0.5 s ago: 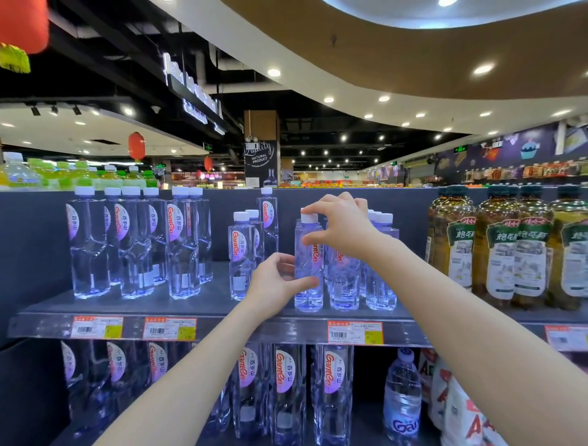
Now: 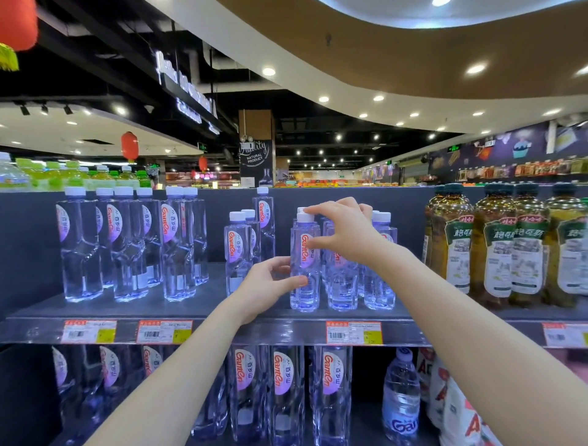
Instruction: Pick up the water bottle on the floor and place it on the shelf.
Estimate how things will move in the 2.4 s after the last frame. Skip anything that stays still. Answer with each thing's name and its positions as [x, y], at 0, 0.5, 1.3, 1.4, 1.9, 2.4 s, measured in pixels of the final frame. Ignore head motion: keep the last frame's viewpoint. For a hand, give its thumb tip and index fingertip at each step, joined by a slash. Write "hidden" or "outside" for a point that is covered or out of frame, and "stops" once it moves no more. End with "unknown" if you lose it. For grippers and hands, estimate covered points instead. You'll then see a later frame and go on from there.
right hand: [303, 238]/[304, 206] [305, 241]/[306, 205] [376, 281]/[390, 260] [377, 281]/[390, 259] [379, 281]/[386, 257] [382, 285]/[400, 259]

